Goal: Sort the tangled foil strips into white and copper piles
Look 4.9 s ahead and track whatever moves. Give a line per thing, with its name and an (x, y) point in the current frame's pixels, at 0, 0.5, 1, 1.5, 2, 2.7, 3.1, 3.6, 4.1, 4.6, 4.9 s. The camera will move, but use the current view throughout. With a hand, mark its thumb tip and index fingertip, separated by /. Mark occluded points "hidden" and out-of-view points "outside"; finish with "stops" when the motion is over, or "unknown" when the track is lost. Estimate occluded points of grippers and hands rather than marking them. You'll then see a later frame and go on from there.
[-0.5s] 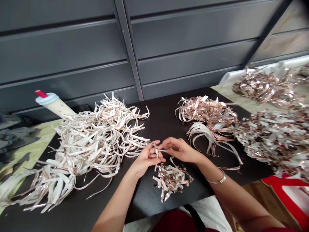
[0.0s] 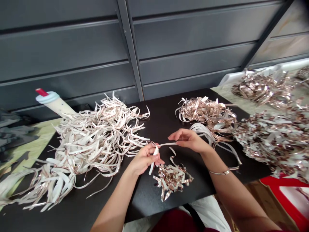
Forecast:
white and copper foil strip: (156, 149) (158, 145) (160, 151) (162, 151) (151, 145) (163, 150) (160, 151) (159, 149) (155, 153) (142, 158) (150, 139)
left hand: (161, 156)/(159, 147) (162, 152)/(160, 159) (161, 158)/(159, 166) (163, 157)/(164, 159) (158, 152)/(159, 145) (163, 159)/(165, 151) (160, 155)/(165, 150) (159, 150)/(163, 151) (158, 153)/(160, 156) (164, 172)/(166, 178) (152, 141)/(154, 142)
right hand: (175, 144)/(176, 142) (183, 145)/(188, 145) (177, 148)/(173, 145) (161, 156)/(166, 157) (171, 145)/(170, 148) (166, 152)/(167, 151) (166, 151)/(163, 149) (170, 154)/(164, 142) (177, 154)/(173, 142) (181, 145)/(178, 140) (173, 162)/(165, 166)

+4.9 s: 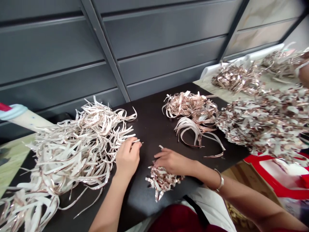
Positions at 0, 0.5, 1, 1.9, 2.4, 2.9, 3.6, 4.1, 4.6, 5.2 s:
white and copper foil strip: hidden hidden (178, 140) (140, 158) (135, 176) (149, 187) (141, 188) (144, 187) (149, 186) (145, 184)
left hand: (138, 144)/(141, 144) (138, 132)/(135, 125) (159, 149)/(160, 146) (150, 153)/(149, 159) (150, 153)/(152, 157) (148, 158)/(154, 153) (145, 156)/(150, 159) (148, 158)/(152, 166) (150, 158)/(154, 162) (151, 156)/(154, 165)
right hand: (163, 161)/(156, 166) (191, 145)/(189, 141) (185, 140)/(187, 147) (177, 135)/(175, 136) (151, 148)/(150, 152) (152, 152)/(148, 153) (150, 151)/(148, 155) (150, 153)/(153, 160) (152, 154)/(156, 160) (154, 154)/(153, 158)

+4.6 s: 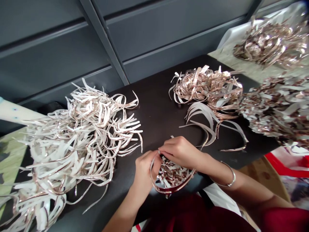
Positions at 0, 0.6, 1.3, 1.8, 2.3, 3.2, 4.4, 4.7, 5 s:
white and copper foil strip: (159, 189) (155, 187) (153, 178) (153, 183) (160, 181) (149, 148) (158, 139) (162, 144) (160, 152)
left hand: (159, 155)/(163, 160) (159, 153)/(163, 163) (158, 152)/(160, 164) (160, 156)/(161, 169) (162, 158)/(161, 171) (167, 158)/(166, 167) (166, 167)/(170, 174) (171, 172)/(172, 168) (176, 173)/(169, 154)
right hand: (161, 151)/(165, 157) (163, 151)/(162, 155) (162, 153)/(165, 157) (164, 150)/(165, 154) (162, 157)/(165, 159) (169, 167)/(171, 165) (170, 160)/(176, 162) (173, 167)/(176, 167) (166, 165)/(161, 164)

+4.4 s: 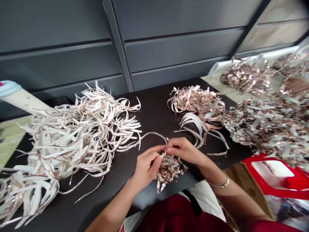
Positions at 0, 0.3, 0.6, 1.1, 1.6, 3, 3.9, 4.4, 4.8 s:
white and copper foil strip: (156, 134) (159, 139) (157, 145) (154, 146) (158, 151) (162, 147) (158, 143) (157, 147) (157, 146)
left hand: (161, 157)/(164, 164) (164, 159)/(165, 160) (169, 162)/(164, 148) (163, 157)/(156, 139) (159, 165)/(161, 148) (160, 156)/(158, 164) (158, 157)/(157, 158) (158, 153)/(161, 145) (160, 152)/(162, 145)
right hand: (165, 150)/(169, 155) (166, 156)/(169, 158) (161, 155)/(158, 154) (165, 158)/(157, 151) (177, 153)/(169, 146) (161, 152)/(168, 154) (163, 153)/(159, 154) (166, 149)/(158, 148) (168, 152)/(163, 143)

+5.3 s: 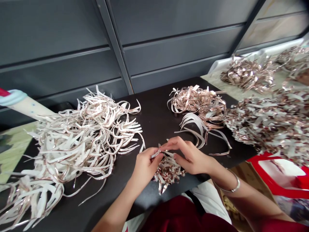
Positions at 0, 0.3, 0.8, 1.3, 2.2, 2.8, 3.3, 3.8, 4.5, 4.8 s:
white and copper foil strip: (157, 153) (162, 154) (171, 159) (161, 169) (182, 147) (172, 137) (179, 142) (168, 133) (176, 132) (144, 145)
left hand: (160, 152)/(163, 154) (159, 154)/(162, 158) (166, 163)/(165, 172) (159, 169)/(158, 178) (157, 177)/(160, 187) (146, 156)/(151, 158) (151, 159)/(158, 156) (153, 159)/(159, 156) (159, 164)/(163, 161) (157, 159)/(155, 158)
right hand: (179, 155)/(166, 147) (186, 152)/(182, 140) (186, 137)/(185, 130) (168, 172)/(168, 170) (175, 182)/(178, 190) (176, 163)/(170, 168) (156, 149)/(165, 157) (159, 149)/(160, 156) (165, 154)/(167, 161) (163, 162)/(164, 166)

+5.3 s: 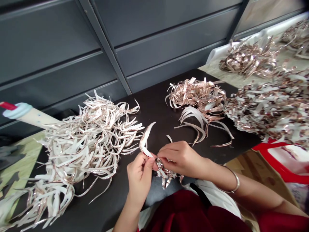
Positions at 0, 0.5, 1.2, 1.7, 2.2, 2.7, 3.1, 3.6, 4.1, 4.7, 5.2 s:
white and copper foil strip: (144, 142) (175, 164) (174, 196) (181, 188) (183, 185) (178, 175) (168, 165) (156, 145) (167, 139) (167, 139) (170, 140)
left hand: (152, 157)/(156, 159) (155, 171)/(163, 173) (162, 173)/(168, 173) (158, 166)/(156, 163) (153, 158)/(157, 171) (154, 160)/(153, 168) (149, 156)/(150, 164) (136, 150)/(137, 156) (145, 157)/(148, 166) (151, 163)/(152, 167) (154, 165)/(155, 168)
right hand: (162, 157)/(161, 164) (167, 162)/(169, 168) (168, 159)/(163, 164) (163, 156)/(164, 160) (160, 160)/(163, 166) (158, 159)/(162, 161) (174, 174)/(173, 186) (151, 203)/(142, 197) (155, 160)/(150, 162) (157, 160)/(155, 167) (159, 161)/(158, 167)

